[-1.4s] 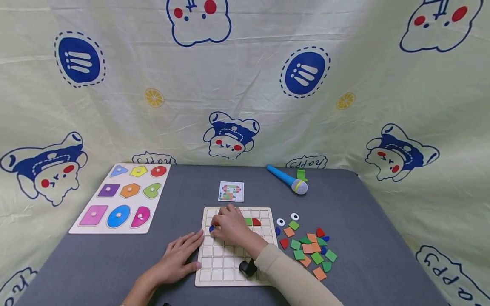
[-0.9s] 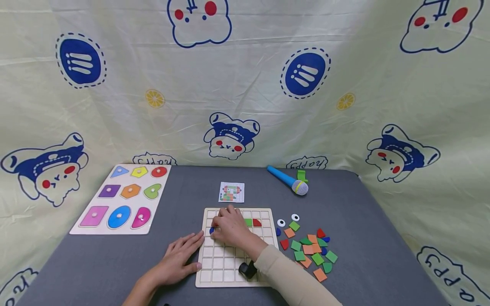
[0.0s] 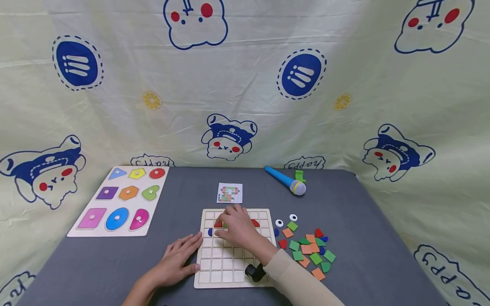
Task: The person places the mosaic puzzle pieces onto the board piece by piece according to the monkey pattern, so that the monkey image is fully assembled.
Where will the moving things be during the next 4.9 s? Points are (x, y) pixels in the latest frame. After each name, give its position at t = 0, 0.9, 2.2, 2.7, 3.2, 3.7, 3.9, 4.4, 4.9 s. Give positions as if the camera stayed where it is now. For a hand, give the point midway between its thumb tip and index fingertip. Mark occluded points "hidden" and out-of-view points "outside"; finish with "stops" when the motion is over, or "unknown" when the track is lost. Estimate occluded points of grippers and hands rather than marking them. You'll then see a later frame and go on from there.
orange square piece: (288, 233) hidden (288, 232) (277, 231) (249, 235) (226, 232) (220, 232) stops
right hand: (226, 228) (283, 228) (295, 231) (286, 231) (259, 235) (237, 231) (231, 230) stops

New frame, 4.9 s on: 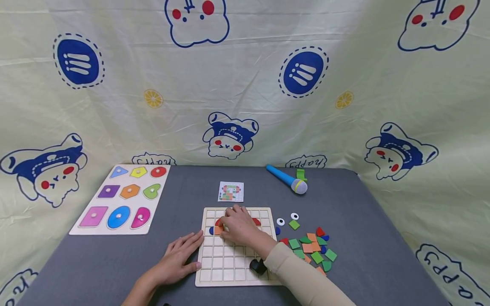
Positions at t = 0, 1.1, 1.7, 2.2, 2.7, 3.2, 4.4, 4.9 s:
round white eye piece: (280, 222) (280, 222) (280, 222) (281, 222) (278, 220) (254, 226) (228, 229) (229, 230)
right hand: (229, 228) (279, 222) (287, 221) (288, 221) (285, 220) (261, 226) (236, 229) (236, 229)

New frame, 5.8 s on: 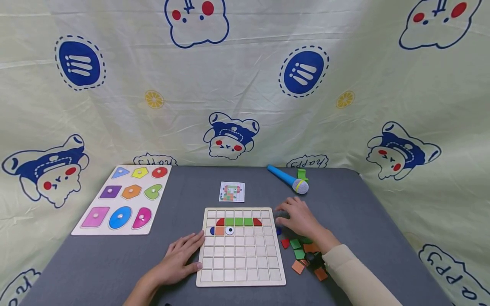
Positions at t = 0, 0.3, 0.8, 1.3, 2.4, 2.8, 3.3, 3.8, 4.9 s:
round white eye piece: (295, 216) (295, 216) (296, 216) (296, 217) (266, 231) (253, 230) (248, 230) stops
right hand: (284, 215) (297, 214) (303, 214) (303, 215) (274, 229) (262, 229) (258, 229) (258, 229) (296, 227)

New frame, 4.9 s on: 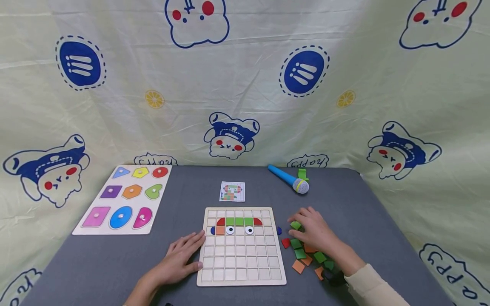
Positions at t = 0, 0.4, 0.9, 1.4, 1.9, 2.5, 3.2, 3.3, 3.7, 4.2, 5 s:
orange square piece: (309, 248) (309, 248) (309, 248) (308, 245) (307, 247) (294, 242) (263, 231) (260, 230) stops
right hand: (296, 227) (310, 243) (317, 250) (315, 244) (315, 247) (303, 243) (273, 231) (270, 229) (268, 229) (270, 228) (292, 229)

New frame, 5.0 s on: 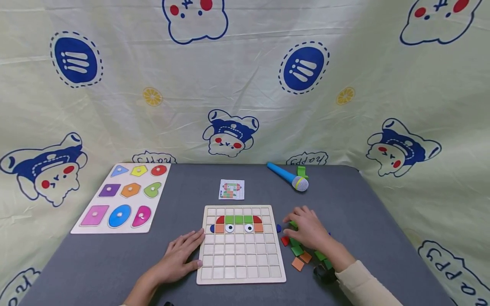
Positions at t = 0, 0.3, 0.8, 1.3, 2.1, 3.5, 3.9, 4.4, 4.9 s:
blue semicircle piece: (279, 228) (279, 228) (279, 228) (279, 228) (276, 226) (266, 227) stops
right hand: (291, 227) (287, 227) (285, 228) (285, 229) (283, 227) (273, 228) (273, 228) (285, 226) (296, 238)

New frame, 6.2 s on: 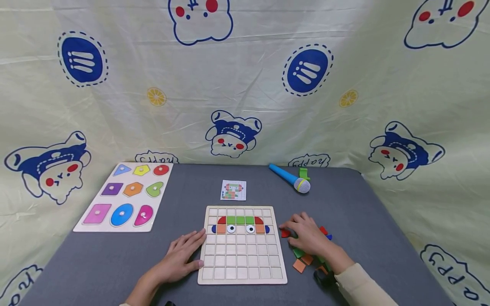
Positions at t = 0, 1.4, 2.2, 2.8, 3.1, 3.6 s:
red quarter-circle piece: (286, 234) (254, 236) (223, 239) stops
right hand: (292, 231) (264, 237) (235, 237) stops

